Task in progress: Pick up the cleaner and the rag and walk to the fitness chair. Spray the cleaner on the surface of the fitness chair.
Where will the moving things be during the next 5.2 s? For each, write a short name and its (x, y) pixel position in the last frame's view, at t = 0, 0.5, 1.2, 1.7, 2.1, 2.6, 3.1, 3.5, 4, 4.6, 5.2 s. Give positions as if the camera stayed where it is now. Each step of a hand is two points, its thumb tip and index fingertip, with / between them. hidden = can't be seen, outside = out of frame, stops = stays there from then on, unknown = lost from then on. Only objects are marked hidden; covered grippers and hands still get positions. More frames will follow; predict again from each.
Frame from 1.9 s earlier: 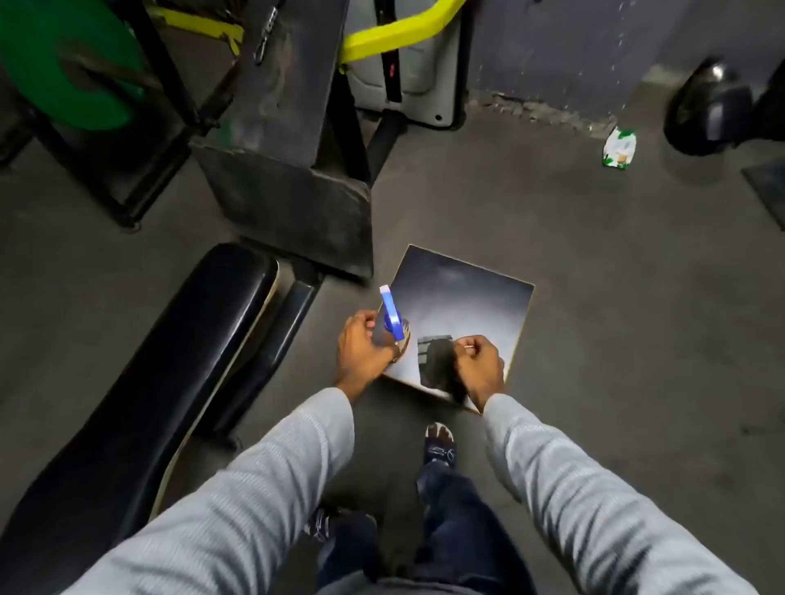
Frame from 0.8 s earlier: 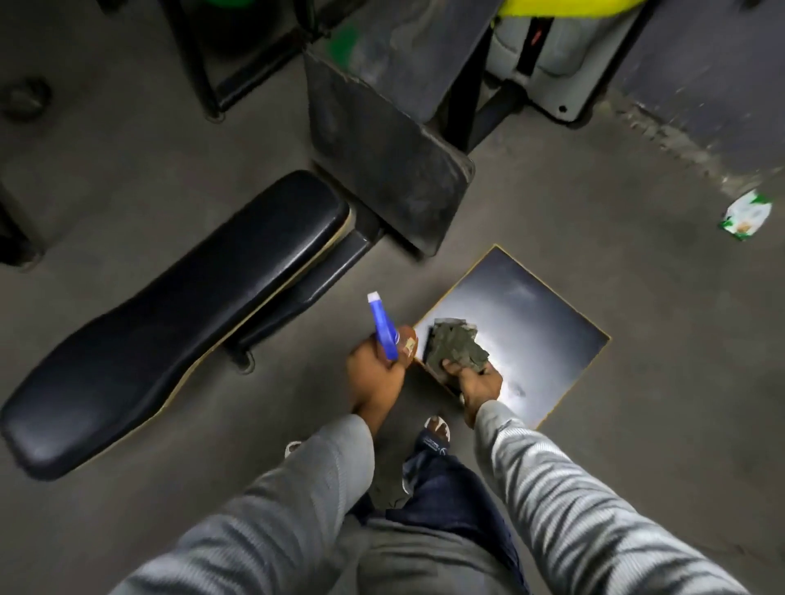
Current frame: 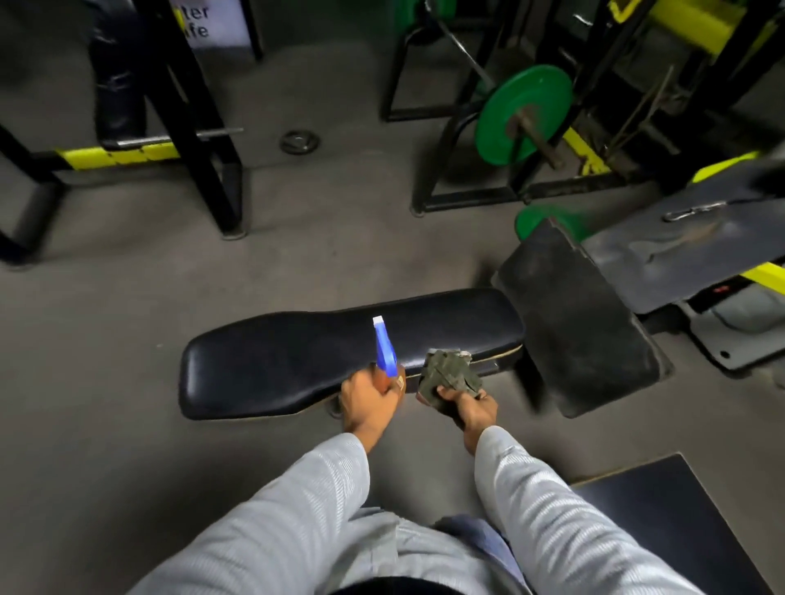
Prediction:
orange spray bottle with blue trigger: (388, 364) (333, 328) (328, 317) (293, 326) (270, 329) (275, 343) (274, 346) (286, 334) (294, 347) (302, 355) (321, 339)
folded plaid rag: (446, 378) (385, 339) (371, 329) stops
left hand: (400, 380)/(386, 379) (348, 330)/(339, 345) (332, 309)/(337, 323) (301, 323)/(297, 330) (291, 343)/(281, 339) (267, 369)/(224, 377) (276, 369)/(229, 378) (280, 371)/(230, 379) (278, 369)/(234, 381) (286, 374)/(259, 381) (315, 382)/(291, 364)
right hand: (438, 396)/(450, 386) (383, 348)/(387, 343) (356, 355)/(364, 346) (307, 326)/(302, 311) (240, 320)/(247, 319) (244, 337)/(253, 340) (240, 342)/(249, 346) (257, 328)/(264, 329) (262, 345)/(267, 345) (273, 356)/(273, 354) (294, 322)/(307, 332)

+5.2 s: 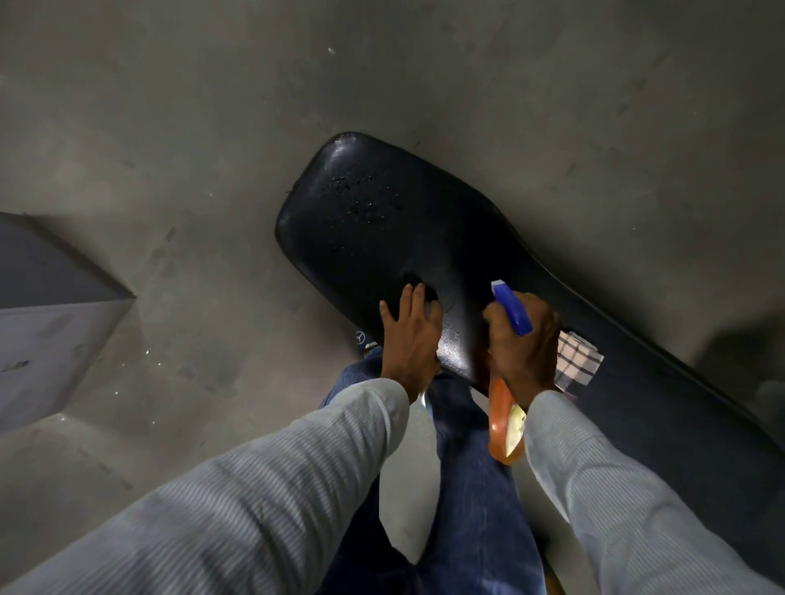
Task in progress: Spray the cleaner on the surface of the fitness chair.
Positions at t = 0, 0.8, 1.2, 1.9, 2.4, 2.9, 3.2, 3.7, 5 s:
orange spray bottle with blue trigger: (505, 374) (535, 432) (501, 444) (488, 425) (510, 455) (509, 478) (520, 457) (504, 423) (541, 473)
left hand: (437, 354)/(433, 298) (437, 355)/(438, 294) (434, 343)/(410, 280) (429, 345)/(395, 287) (436, 368)/(438, 299) (453, 365)/(475, 305) (458, 359)/(482, 296) (439, 340)/(435, 266) (441, 360)/(442, 316)
right hand: (495, 299)/(495, 326) (543, 353)/(532, 377) (486, 370)/(487, 394) (471, 388)/(483, 407) (505, 381)/(500, 405) (502, 407)/(499, 426) (534, 378)/(525, 392) (507, 345)/(502, 369) (549, 401)/(552, 417)

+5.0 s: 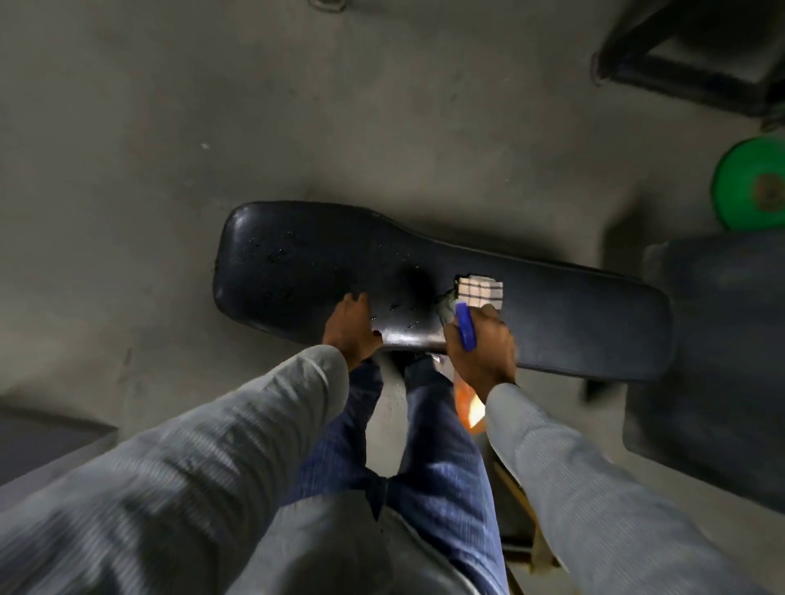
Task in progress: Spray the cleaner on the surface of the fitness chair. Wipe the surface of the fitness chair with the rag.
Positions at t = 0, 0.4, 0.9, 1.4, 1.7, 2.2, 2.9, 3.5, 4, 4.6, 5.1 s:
orange spray bottle with blue trigger: (467, 374) (516, 336) (550, 313) (545, 303) (547, 295) (555, 294) (562, 295) (565, 293) (576, 293) (586, 308) (586, 308)
folded plaid rag: (475, 297) (481, 312) (506, 303) (502, 310) (500, 314) (496, 320) (500, 322) (498, 324) (500, 318) (477, 301) (439, 326)
left hand: (378, 337)/(366, 306) (469, 330)/(460, 303) (625, 342)/(576, 316) (593, 316)/(579, 292) (585, 311)/(571, 288) (562, 302)/(548, 286) (578, 309)/(568, 282) (576, 311)/(565, 284) (533, 308)/(527, 295) (427, 340)/(400, 307) (383, 330)/(355, 317)
right hand: (452, 324)/(457, 333) (549, 329)/(565, 331) (623, 303)/(628, 321) (625, 307)/(623, 317) (627, 305)/(625, 294) (625, 297)/(632, 308) (613, 331)/(635, 317) (609, 338)/(633, 320) (558, 320)/(561, 308) (454, 314)/(458, 282) (411, 343)/(404, 310)

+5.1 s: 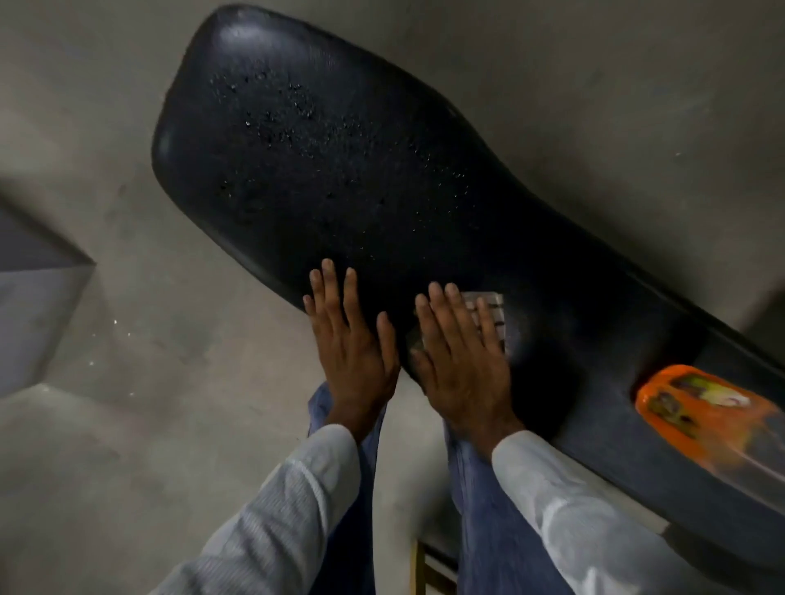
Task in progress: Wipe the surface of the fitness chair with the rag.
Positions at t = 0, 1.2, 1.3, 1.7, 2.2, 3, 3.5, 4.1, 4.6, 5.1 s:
folded plaid rag: (472, 331) (417, 238) (440, 220) (386, 218) (357, 195) (302, 176) (190, 166) (191, 146) (216, 90) (250, 71)
left hand: (380, 311)/(345, 273) (341, 267)/(300, 241) (343, 266)/(301, 242) (316, 244)/(282, 211) (299, 229)/(273, 197) (343, 181)/(320, 132) (232, 150)/(184, 117) (242, 131)/(208, 92) (268, 85)/(236, 34) (300, 74)/(280, 23)
right hand: (415, 347)/(427, 295) (384, 238)/(390, 183) (417, 209)/(434, 153) (351, 228)/(353, 171) (318, 214)/(317, 157) (400, 136)/(401, 93) (342, 134)/(341, 83) (346, 134)/(340, 84) (353, 139)/(348, 87) (358, 137)/(376, 80)

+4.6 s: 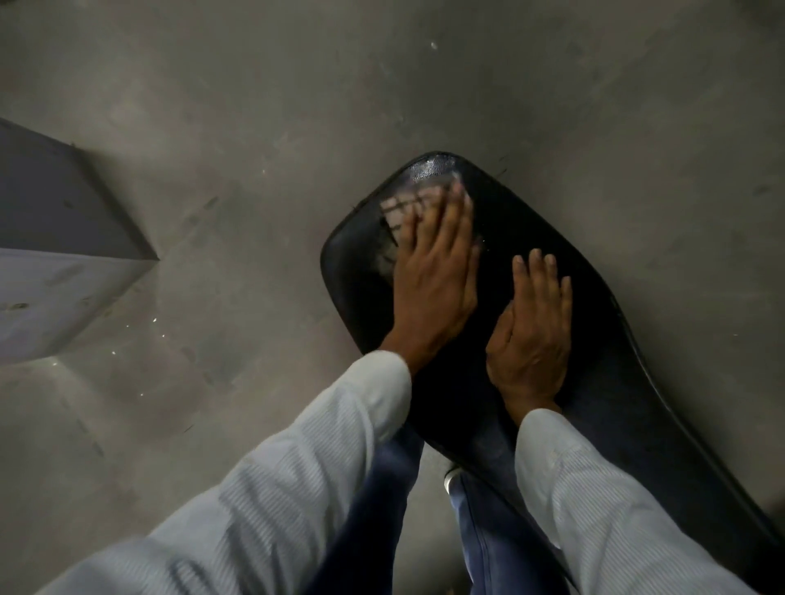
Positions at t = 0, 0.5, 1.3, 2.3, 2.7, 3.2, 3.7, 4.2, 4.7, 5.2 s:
folded plaid rag: (422, 228) (454, 222) (386, 256) (509, 293) (526, 387) (568, 434) (590, 476) (618, 498) (613, 440) (628, 465)
left hand: (473, 243)/(460, 193) (503, 241)/(497, 193) (425, 276)/(414, 229) (451, 286)/(449, 241) (480, 304)/(481, 255) (520, 357)/(526, 306) (559, 395)/(573, 348) (581, 416)/(597, 371) (587, 421)/(595, 376) (705, 575)/(706, 531)
right hand: (523, 301)/(535, 259) (528, 300)/(563, 262) (531, 299)/(563, 261) (466, 298)/(487, 252) (487, 383)/(532, 343) (551, 425)/(603, 400) (578, 460)/(634, 444) (615, 489)/(668, 477) (604, 442)/(655, 422) (706, 577)/(705, 548)

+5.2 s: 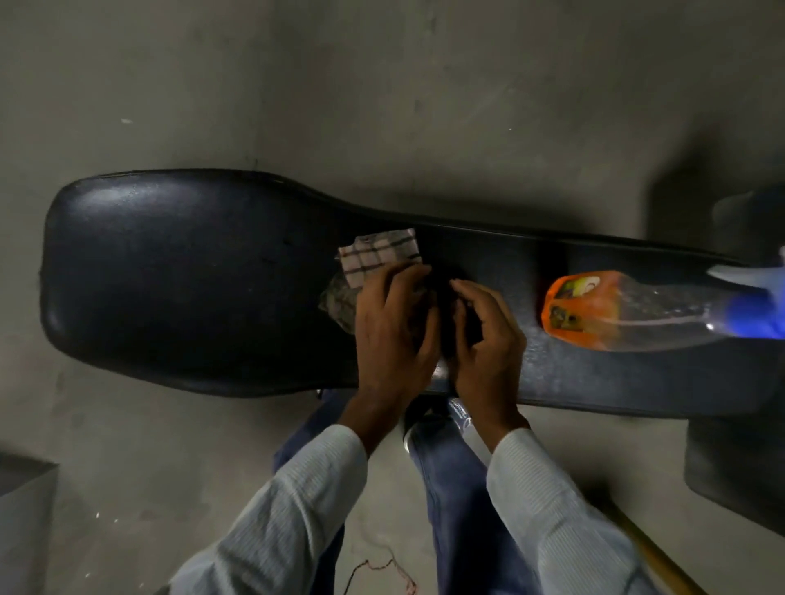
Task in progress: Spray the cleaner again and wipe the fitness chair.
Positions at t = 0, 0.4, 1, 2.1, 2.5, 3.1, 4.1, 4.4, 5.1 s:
orange spray bottle with blue trigger: (662, 313) (596, 286) (549, 261) (473, 393) (470, 431) (484, 447) (528, 422) (553, 427) (563, 454)
left hand: (436, 302)/(424, 273) (564, 339)/(547, 294) (634, 351)/(623, 292) (440, 375)/(417, 301) (443, 378)/(419, 303) (474, 387)/(459, 329) (593, 350)/(578, 279) (630, 355)/(622, 284) (658, 375)/(655, 308)
right hand: (459, 303)/(457, 284) (602, 369)/(601, 347) (697, 282)/(724, 258) (498, 363)/(502, 388) (487, 395)/(493, 421) (539, 429)/(540, 460) (664, 405)/(653, 442) (718, 418)/(691, 443) (731, 453)/(706, 473)

